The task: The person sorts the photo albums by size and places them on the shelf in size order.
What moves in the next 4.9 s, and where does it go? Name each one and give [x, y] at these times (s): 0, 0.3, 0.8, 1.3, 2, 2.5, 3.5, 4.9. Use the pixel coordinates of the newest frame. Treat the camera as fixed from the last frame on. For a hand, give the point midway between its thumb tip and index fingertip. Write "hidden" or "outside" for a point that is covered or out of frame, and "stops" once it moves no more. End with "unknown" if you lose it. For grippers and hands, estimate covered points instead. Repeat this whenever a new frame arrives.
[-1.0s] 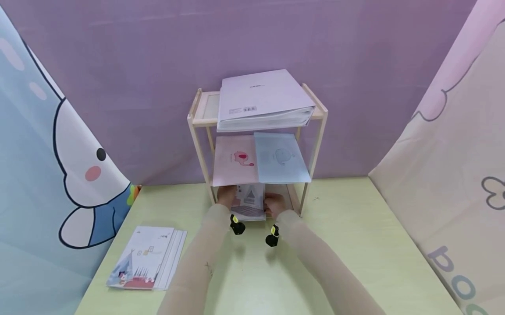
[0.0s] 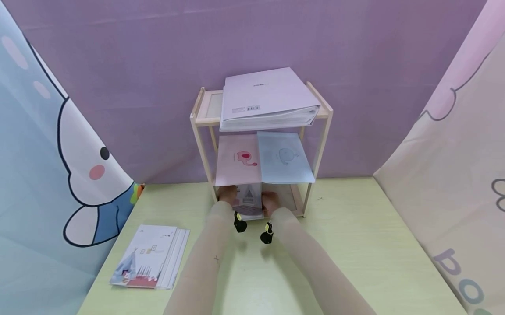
right hand: [257, 199] [254, 199] [254, 202] [253, 199] [253, 199] [252, 202] [259, 217] [230, 239]

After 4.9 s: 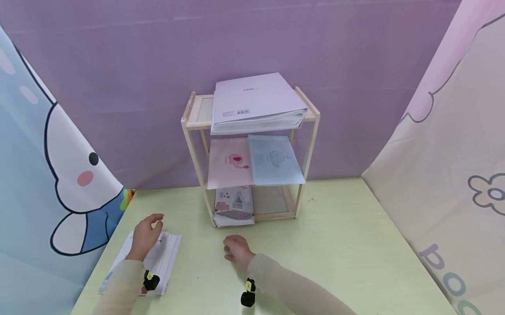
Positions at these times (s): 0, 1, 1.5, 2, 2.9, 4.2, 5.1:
stack of small white illustrated albums: [154, 262] [154, 262] [148, 261] [149, 261] [147, 262] [151, 259] [170, 255]
left hand: [159, 218] [123, 228] [128, 234] [127, 239] [127, 241] [128, 241] [148, 237]
right hand: [223, 241] [192, 248] [187, 250] [180, 253] [172, 259] [180, 263] [186, 254]

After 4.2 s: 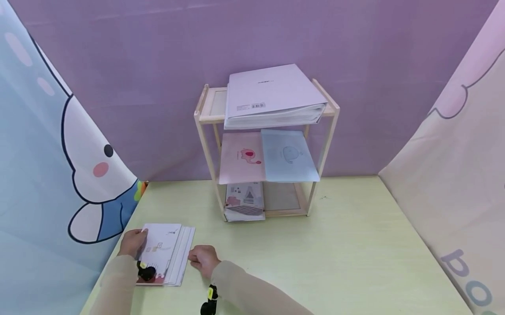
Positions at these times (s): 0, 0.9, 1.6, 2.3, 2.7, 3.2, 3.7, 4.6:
stack of small white illustrated albums: [163, 254] [181, 250] [199, 252] [210, 262] [223, 262] [239, 259] [250, 258] [266, 250]
left hand: [141, 232] [161, 230] [176, 233] [189, 241] [201, 241] [213, 240] [222, 239] [236, 233]
right hand: [191, 257] [197, 248] [219, 249] [232, 258] [245, 257] [260, 254] [271, 252] [286, 247]

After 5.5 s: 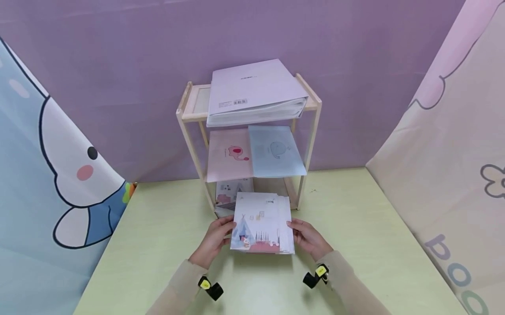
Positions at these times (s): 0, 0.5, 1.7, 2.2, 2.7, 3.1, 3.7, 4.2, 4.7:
stack of small white illustrated albums: [263, 223] [262, 211] [261, 198] [262, 197] [262, 195] [264, 194] [268, 193] stops
left hand: [235, 221] [235, 214] [237, 200] [240, 196] [242, 192] [245, 191] [249, 189] [252, 195] [251, 197]
right hand: [284, 222] [283, 211] [281, 192] [273, 185] [275, 186] [278, 187] [278, 183] [279, 185] [283, 190]

